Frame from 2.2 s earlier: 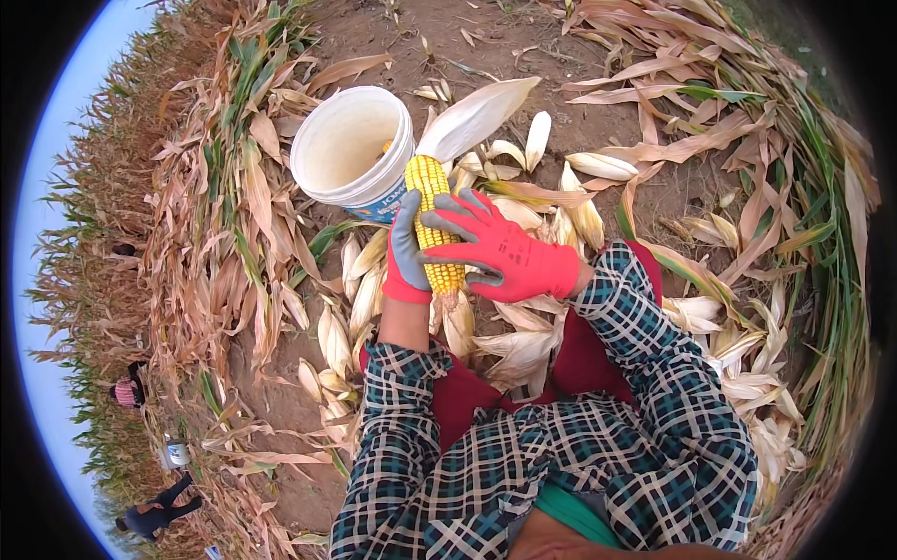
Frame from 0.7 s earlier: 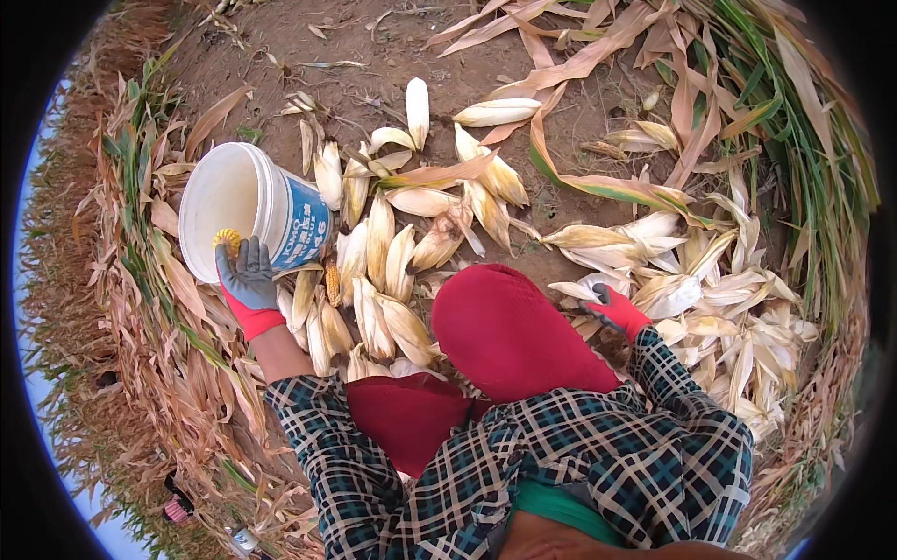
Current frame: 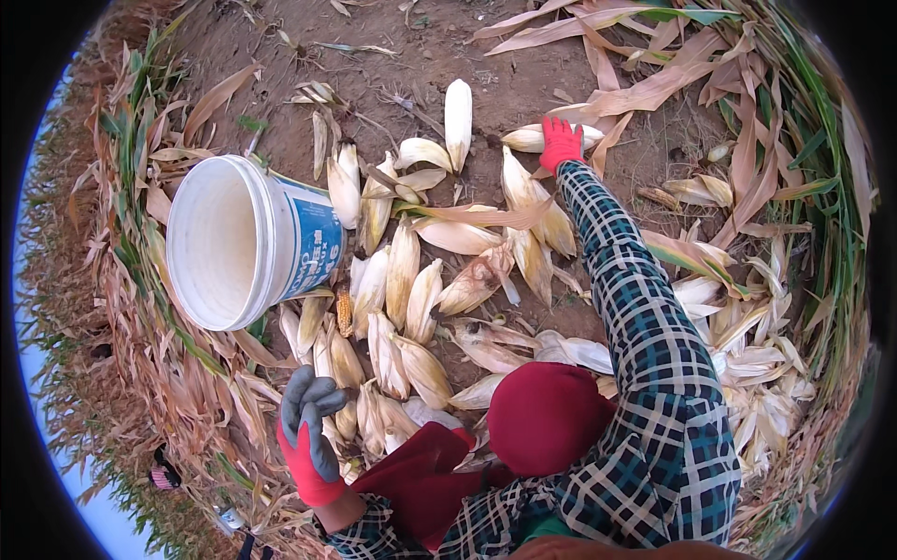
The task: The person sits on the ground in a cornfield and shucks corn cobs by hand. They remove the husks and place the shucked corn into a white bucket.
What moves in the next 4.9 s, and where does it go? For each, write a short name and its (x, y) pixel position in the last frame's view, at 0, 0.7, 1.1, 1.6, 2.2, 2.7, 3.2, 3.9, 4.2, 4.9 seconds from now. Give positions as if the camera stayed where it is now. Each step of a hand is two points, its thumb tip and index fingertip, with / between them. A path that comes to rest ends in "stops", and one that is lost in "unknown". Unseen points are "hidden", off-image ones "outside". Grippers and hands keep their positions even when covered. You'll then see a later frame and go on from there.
ear of corn with dark silk: (549, 137) (526, 256) (318, 443) (305, 370) (336, 369) (327, 392) (265, 439) (296, 383) (296, 388) (288, 453)
left hand: (306, 405)/(308, 371) (424, 396)/(367, 334) (405, 412)/(321, 340) (343, 358)/(255, 356) (327, 361)/(265, 308) (305, 316)/(245, 295) (199, 372)/(196, 346) (209, 377)/(242, 300) (227, 353)/(236, 307) (209, 395)/(213, 341)
right hand: (547, 147)/(547, 114) (513, 236)/(502, 189) (297, 342)/(307, 294) (371, 189)/(352, 194) (392, 248)/(360, 241) (378, 285)/(318, 331) (393, 421)/(418, 419) (376, 382)/(374, 343) (390, 389)/(384, 327) (401, 455)/(371, 405)

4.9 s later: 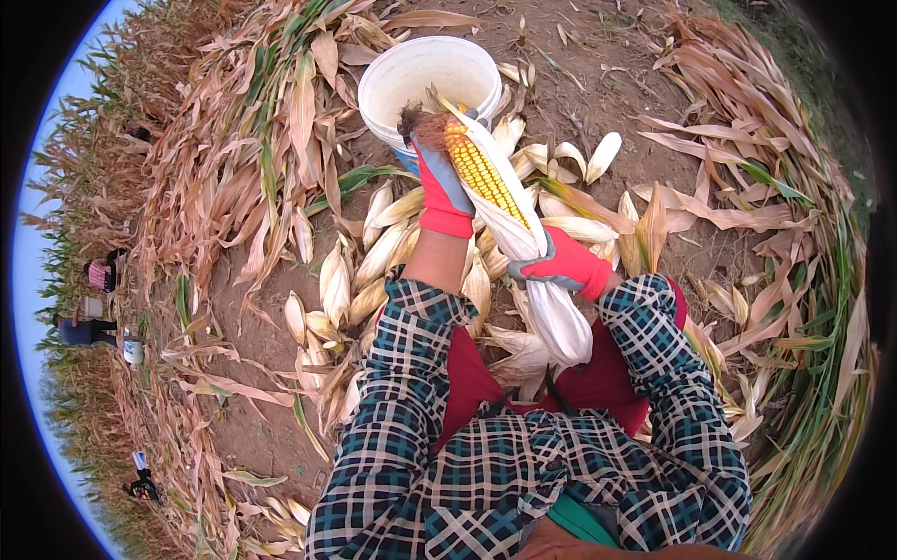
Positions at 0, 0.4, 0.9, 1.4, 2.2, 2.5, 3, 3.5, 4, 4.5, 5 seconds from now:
ear of corn with dark silk: (486, 179) (493, 197) (487, 166) (658, 166) (627, 177) (675, 180) (633, 186) (570, 186) (477, 307) (563, 176) (422, 109)
bunch of torn corn husks: hidden hidden hidden hidden hidden (593, 217) (581, 289) (559, 321) (523, 362) (521, 329) (541, 229)
left hand: (417, 121)/(456, 103) (416, 123)/(453, 120) (406, 132)/(415, 125) (472, 155)/(501, 203) (584, 270)/(599, 262) (564, 305)/(584, 277) (592, 268)/(587, 235) (577, 268)/(580, 245) (572, 313)/(577, 294) (576, 350)/(595, 333) (518, 211)/(516, 178)
right hand: (518, 273)/(503, 237) (545, 282)/(519, 244) (501, 212)/(501, 167) (694, 141)/(655, 125) (651, 143)/(616, 152) (715, 155)/(684, 147) (680, 156)/(626, 142) (565, 200)/(558, 162) (513, 332)/(506, 272) (554, 155)/(549, 167) (515, 152)/(486, 127)

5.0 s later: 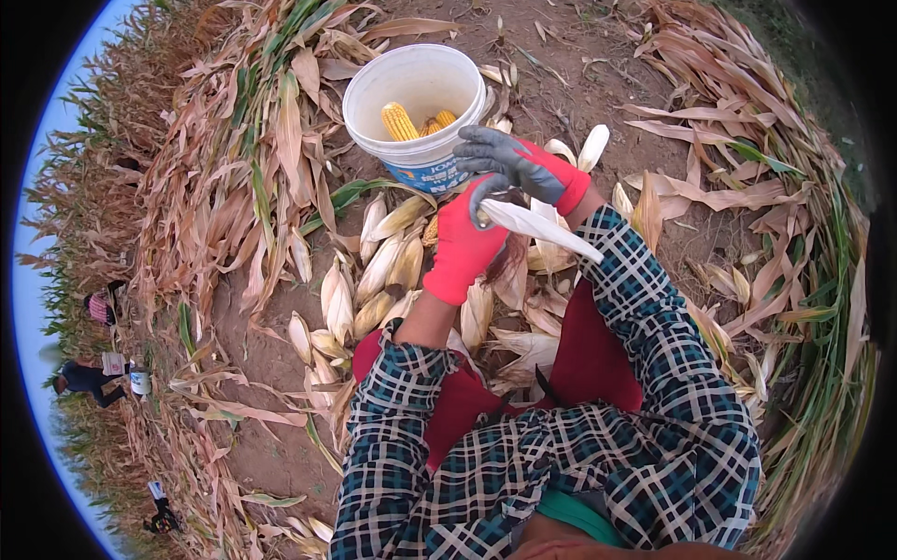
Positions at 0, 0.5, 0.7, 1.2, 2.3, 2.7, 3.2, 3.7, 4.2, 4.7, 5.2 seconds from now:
ear of corn with brown silk: hidden hidden (635, 229) (635, 229) (613, 214) (508, 169) (527, 145) (516, 151) (511, 156) (510, 169) (519, 160)
bunch of torn corn husks: (530, 232) (657, 176) (758, 295) hidden hidden hidden hidden hidden hidden hidden hidden
left hand: (506, 216)/(500, 182) (524, 208)/(506, 169) (502, 207)/(495, 174) (527, 223)/(521, 186) (547, 258)/(547, 194) (549, 196)/(487, 132) (549, 201)/(510, 146) (523, 192)/(485, 142) (541, 189)/(497, 146) (542, 193)/(512, 153) (534, 193)/(491, 148)
right hand: (497, 156)/(466, 134) (677, 209)/(677, 205) (728, 297)/(721, 297) (616, 269)/(635, 268) (636, 198)/(642, 217) (623, 133)/(638, 193) (581, 131)/(574, 108) (564, 130)/(561, 117) (567, 127)/(563, 127) (623, 129)/(582, 126) (545, 157)/(547, 143)

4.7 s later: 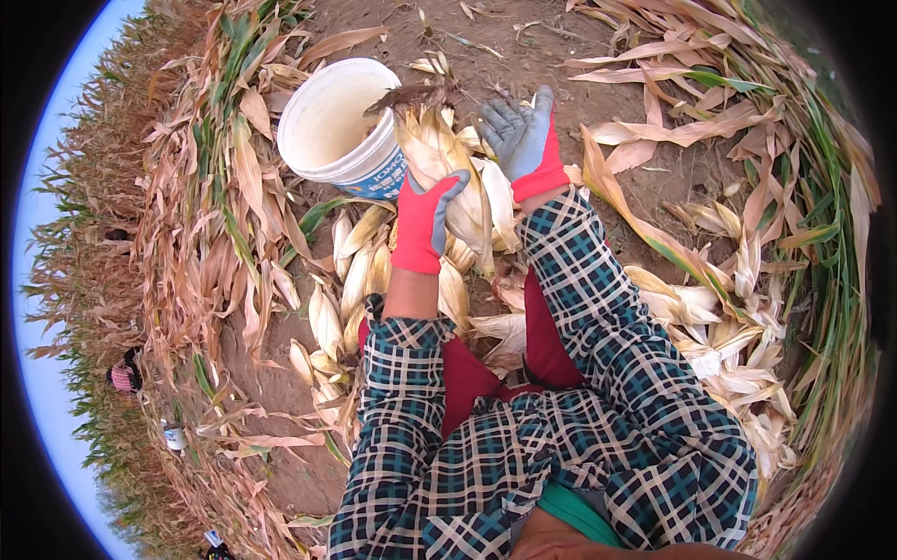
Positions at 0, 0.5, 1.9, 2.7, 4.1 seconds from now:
ear of corn with brown silk: (436, 161) (446, 149) (386, 172) (398, 164) (398, 224)
left hand: (464, 178)/(431, 146) (466, 178)/(411, 147) (388, 155)/(392, 153) (355, 151)/(384, 139) (299, 180)/(335, 182)
right hand: (536, 89)/(501, 97) (465, 141)/(466, 126) (456, 162)/(458, 196) (426, 216)/(427, 187) (479, 272)/(457, 262)

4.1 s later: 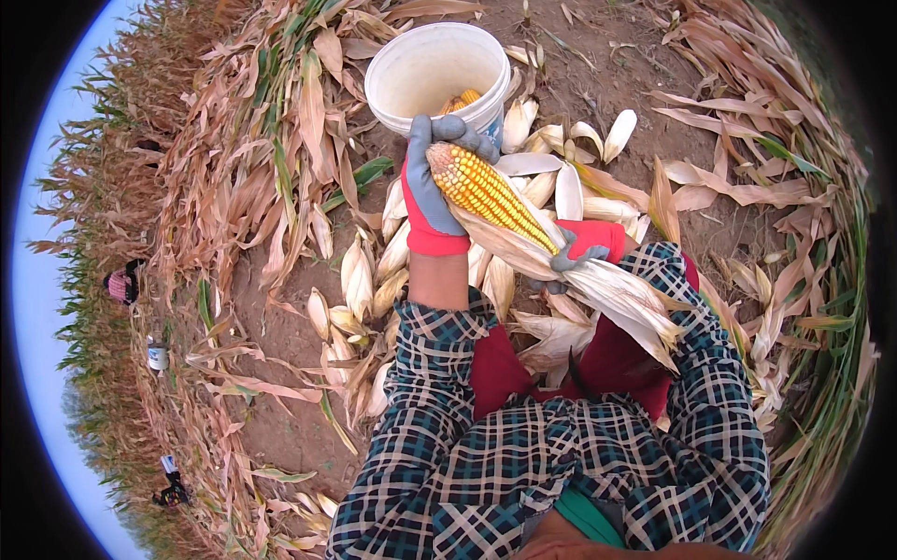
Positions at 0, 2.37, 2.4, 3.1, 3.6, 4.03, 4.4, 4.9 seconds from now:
ear of corn with brown silk: (491, 199) (628, 177) (625, 181) (613, 185) (596, 140) (509, 57) (435, 106) (435, 106)
bunch of torn corn husks: (624, 301) (576, 329) (578, 332) (540, 303) (538, 333) (507, 280) (475, 251) (570, 172)
left hand: (412, 121)/(454, 135) (629, 267)/(626, 228) (629, 272)/(627, 234) (599, 270)/(588, 257) (591, 313)/(581, 299) (581, 261)/(574, 228) (514, 175)/(486, 156) (562, 179)/(493, 115)
right hand: (559, 269)/(532, 253) (641, 124)/(602, 120) (622, 145)/(589, 135) (596, 120)/(568, 133) (615, 110)/(600, 113) (558, 62)/(524, 68) (537, 129)/(480, 117) (631, 142)/(621, 111)

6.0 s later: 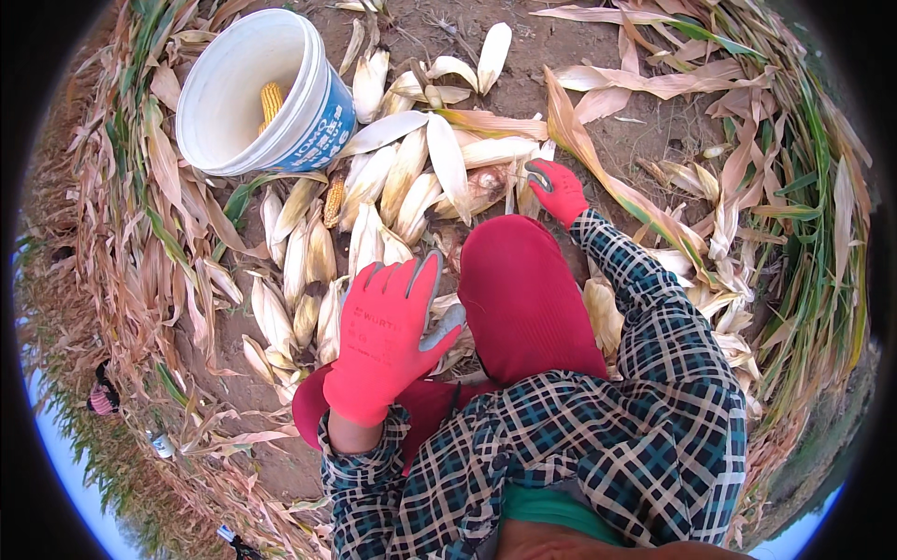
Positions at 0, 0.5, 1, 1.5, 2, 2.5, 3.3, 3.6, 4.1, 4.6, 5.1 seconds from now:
ear of corn with yellowish tip: hidden hidden hidden hidden hidden hidden (484, 234) (365, 150) (412, 117) (395, 120) (347, 113)
left hand: (454, 320)/(437, 259) (478, 303)/(453, 265) (490, 308)/(461, 284) (456, 331)/(431, 289) (455, 356)/(434, 300) (443, 338)/(419, 281) (447, 296)/(402, 208) (428, 245)/(370, 159) (442, 197)/(363, 127) (380, 201)/(361, 125) (395, 171)/(352, 104)
right hand: (531, 185)/(532, 165) (507, 167)/(504, 142) (493, 150)/(501, 124) (455, 232)/(442, 194) (513, 70)/(509, 81) (492, 79)/(486, 92) (603, 190)/(580, 175) (527, 18)/(491, 23) (430, 67)/(418, 78) (431, 87)/(417, 87) (455, 69)/(441, 65)

